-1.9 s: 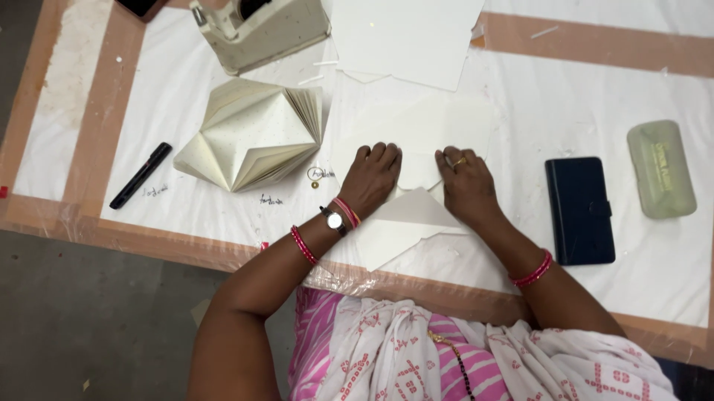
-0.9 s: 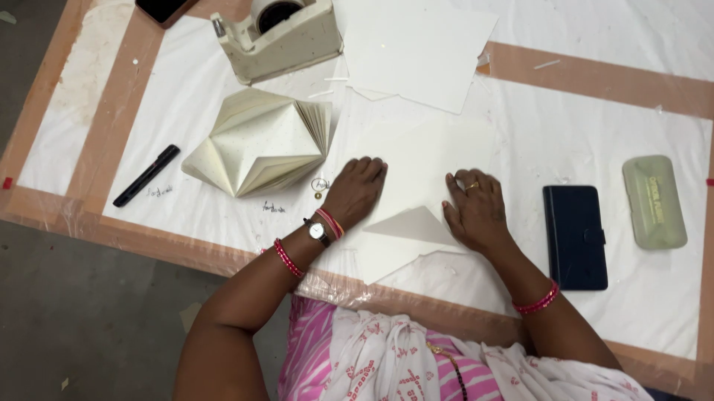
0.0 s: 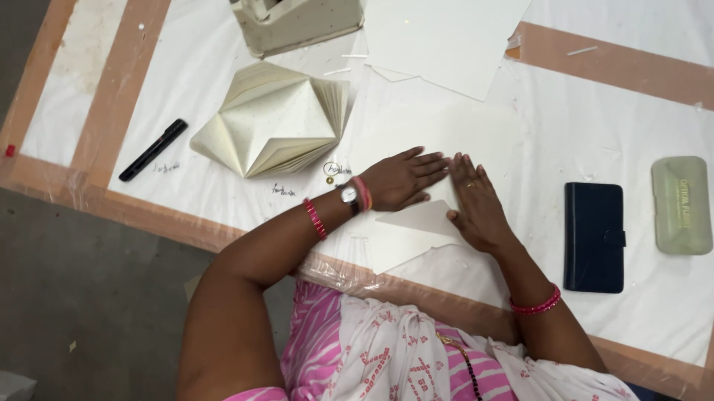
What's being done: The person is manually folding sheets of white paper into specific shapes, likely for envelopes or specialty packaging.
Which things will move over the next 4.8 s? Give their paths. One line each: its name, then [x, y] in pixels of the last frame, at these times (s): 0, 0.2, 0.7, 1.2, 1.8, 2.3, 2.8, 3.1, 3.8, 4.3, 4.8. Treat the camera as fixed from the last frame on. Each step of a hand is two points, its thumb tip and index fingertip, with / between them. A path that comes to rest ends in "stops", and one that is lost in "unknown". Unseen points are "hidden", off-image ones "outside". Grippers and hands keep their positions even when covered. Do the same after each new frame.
cream folded paper envelope: [426, 207] [421, 202] [426, 198] [435, 197] [434, 202] [426, 195] [233, 73] [288, 85] [279, 105] [272, 116] [277, 107]
white die-cut paper sheet: [441, 42] [441, 42] [441, 42] [441, 42] [441, 42] [441, 42] [441, 42] [441, 42] [441, 42] [441, 42] [437, 12]
left hand: [428, 198]/[444, 170] [404, 197]/[414, 162] [387, 198]/[382, 158] [405, 231]/[404, 222] [399, 245]/[398, 220] [387, 238]/[365, 193] [210, 136]/[142, 104] [249, 146]/[205, 113] [247, 154]/[205, 126] [236, 147]/[220, 131] [295, 137]/[268, 105]
right hand: [442, 212]/[455, 158] [439, 210]/[454, 162] [460, 212]/[480, 168] [473, 220]/[473, 199] [458, 216]/[465, 183] [480, 204]/[485, 167] [317, 173]/[312, 121] [300, 178]/[299, 129] [316, 180]/[308, 154] [327, 175]/[319, 155] [444, 67]/[483, 35]

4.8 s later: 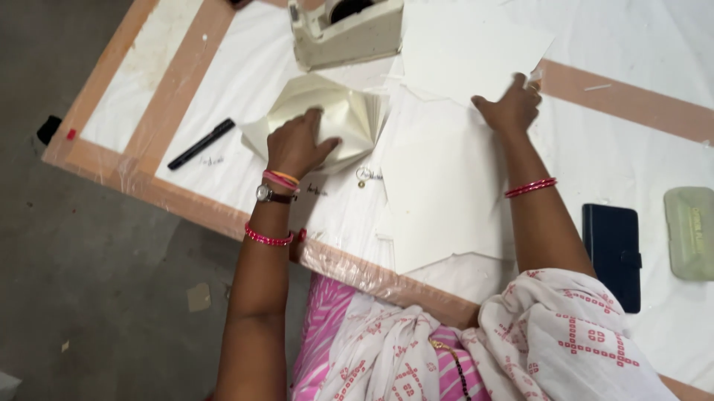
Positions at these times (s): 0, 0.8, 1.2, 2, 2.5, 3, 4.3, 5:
cream folded paper envelope: [321, 114] [310, 123] [289, 129] stops
white die-cut paper sheet: [474, 50] [501, 49] [503, 155] [465, 235] [477, 225] [485, 224] [581, 204] [566, 189]
white die-cut paper sheet: hidden [430, 39] [430, 39] [445, 58] [453, 46] [522, 75] [483, 161] [477, 161]
left hand: [338, 138]/[318, 107] [325, 134]/[322, 135] [401, 154]/[380, 104] [427, 103]/[428, 75] [443, 92]/[455, 75] [457, 97]/[476, 89] [440, 189]/[441, 172] [445, 170]/[445, 158]
right hand: [472, 100]/[510, 76] [514, 94]/[526, 79] [528, 199]/[540, 172] [507, 228]/[504, 219] [508, 223]/[502, 217] [518, 220]/[514, 213] [566, 216]/[575, 198] [537, 207]/[548, 194]

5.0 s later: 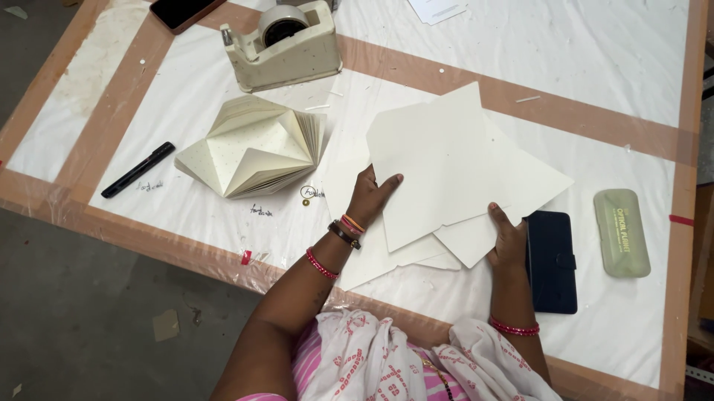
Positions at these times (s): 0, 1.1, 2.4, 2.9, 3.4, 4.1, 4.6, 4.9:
white die-cut paper sheet: [508, 187] [509, 187] [510, 182] [508, 181] [499, 186] [472, 195] [476, 191] [477, 191]
white die-cut paper sheet: [431, 165] [432, 164] [433, 163] [433, 164] [424, 150] [416, 150] stops
left hand: [400, 176]/[401, 164] [405, 179]/[403, 166] [405, 177]/[404, 167] [404, 177]/[404, 166] [393, 166]/[393, 155] [375, 157]/[373, 144] [380, 167]/[376, 149] [384, 167]/[378, 149]

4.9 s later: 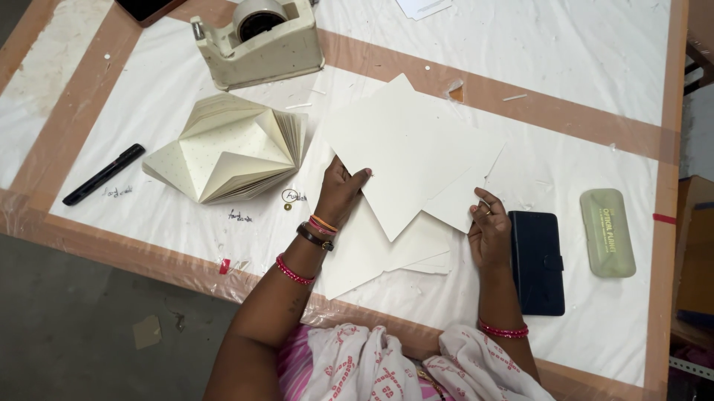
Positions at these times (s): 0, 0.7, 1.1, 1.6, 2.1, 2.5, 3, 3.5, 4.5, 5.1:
white die-cut paper sheet: [466, 195] [466, 192] [473, 187] [476, 180] [458, 170] [452, 111] [479, 67] [462, 74] stops
white die-cut paper sheet: [402, 154] [407, 150] [407, 143] [409, 143] [400, 131] [393, 66] [413, 35] [409, 54] stops
white dotted envelope blank: [374, 247] [374, 247] [374, 247] [374, 247] [374, 247] [374, 247] [374, 247] [374, 247] [406, 266] [383, 268]
left hand: [370, 170]/[364, 150] [377, 173]/[369, 154] [379, 175]/[371, 151] [380, 175]/[373, 151] [375, 161]/[364, 142] [359, 73]/[344, 59] [366, 31]/[332, 24] [375, 192]/[345, 129] [370, 198]/[347, 141] [332, 165]/[343, 156]
right hand: [473, 207]/[478, 190] [469, 206]/[473, 190] [465, 208]/[473, 189] [467, 209]/[476, 190] [475, 203]/[485, 182] [474, 202]/[475, 187] [472, 202]/[470, 192] [437, 225]/[453, 202] [402, 268]/[429, 201] [433, 230]/[475, 187]

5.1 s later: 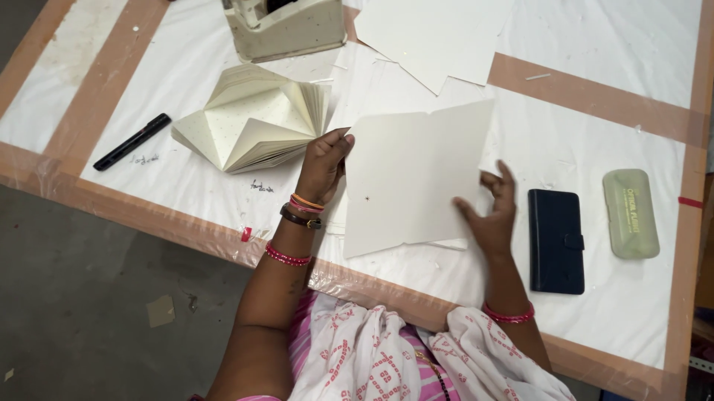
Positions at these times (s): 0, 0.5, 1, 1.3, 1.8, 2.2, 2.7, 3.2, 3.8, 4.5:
white dotted envelope blank: [413, 178] [425, 194] [439, 203] [438, 192] [426, 184] [423, 188] [423, 185] [423, 184] [422, 177] [455, 173]
left hand: [352, 138]/[362, 132] [374, 171]/[379, 150] [385, 170]/[369, 128] [413, 185]/[389, 125] [445, 269]/[435, 191] [461, 262]/[437, 188] [455, 247]/[434, 186] [450, 245]/[433, 184] [416, 217]/[430, 187] [377, 189]/[374, 158]
right hand: [447, 207]/[489, 164] [487, 192]/[495, 182] [506, 212]/[478, 192] [497, 194]/[482, 182] [475, 215]/[457, 188] [458, 226]/[452, 191] [455, 233]/[454, 197] [456, 234]/[455, 194] [496, 190]/[528, 168] [496, 195]/[501, 180]

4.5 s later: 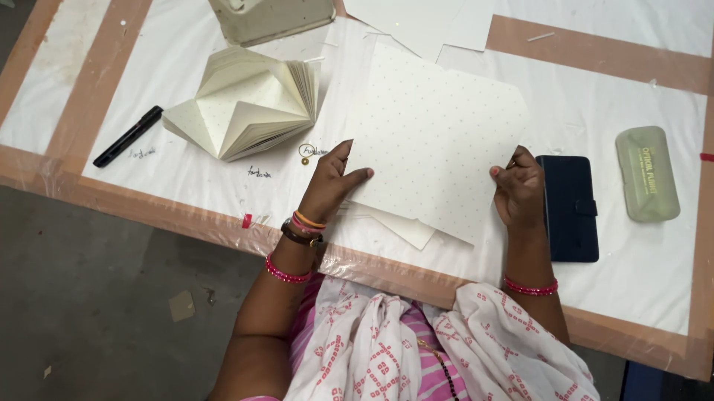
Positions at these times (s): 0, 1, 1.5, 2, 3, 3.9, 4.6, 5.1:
white dotted envelope blank: [433, 143] [412, 187] [413, 206] [412, 214] [415, 210] [418, 208] [421, 198] [412, 206]
left hand: [369, 171]/[365, 140] [398, 138]/[393, 129] [404, 147]/[403, 145] [403, 170]/[403, 163] [420, 182]/[418, 151] [420, 185]/[422, 153] [413, 179]/[400, 145] [409, 183]/[397, 146]
right hand: [494, 168]/[498, 152] [442, 149]/[446, 128] [438, 161]/[437, 156] [432, 188]/[429, 156] [422, 186]/[426, 153] [424, 186]/[429, 155] [437, 191]/[451, 158] [424, 192]/[436, 157]

